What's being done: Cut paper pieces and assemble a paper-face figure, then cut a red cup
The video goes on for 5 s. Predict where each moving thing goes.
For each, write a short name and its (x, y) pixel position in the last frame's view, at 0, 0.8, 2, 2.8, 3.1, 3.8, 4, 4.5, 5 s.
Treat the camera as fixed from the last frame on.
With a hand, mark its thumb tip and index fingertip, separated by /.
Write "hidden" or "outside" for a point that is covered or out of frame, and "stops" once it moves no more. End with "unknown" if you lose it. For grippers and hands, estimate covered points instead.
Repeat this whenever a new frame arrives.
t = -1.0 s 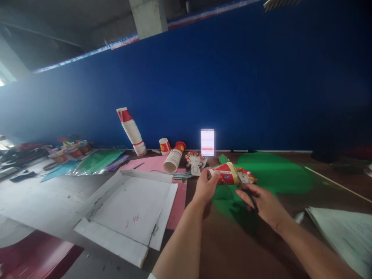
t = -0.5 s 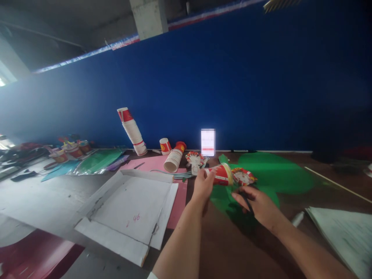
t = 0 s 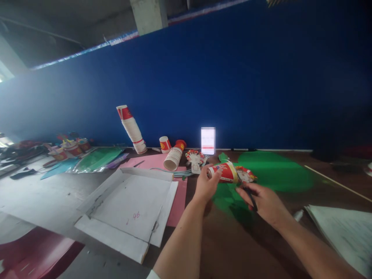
black-handled scissors: (248, 192) (248, 193) (259, 178) (262, 177) (249, 188) stops
left hand: (219, 169)/(213, 165) (220, 170)/(215, 166) (226, 177)/(219, 161) (217, 164)/(215, 166) (214, 164)/(211, 165) (217, 164)/(212, 165) stops
right hand: (234, 189)/(237, 195) (235, 189)/(237, 193) (247, 176)/(249, 170) (247, 178)/(247, 173) (236, 186)/(235, 178) (236, 189)/(237, 188) (235, 188)/(239, 191) (235, 188)/(236, 190) (235, 188)/(240, 191)

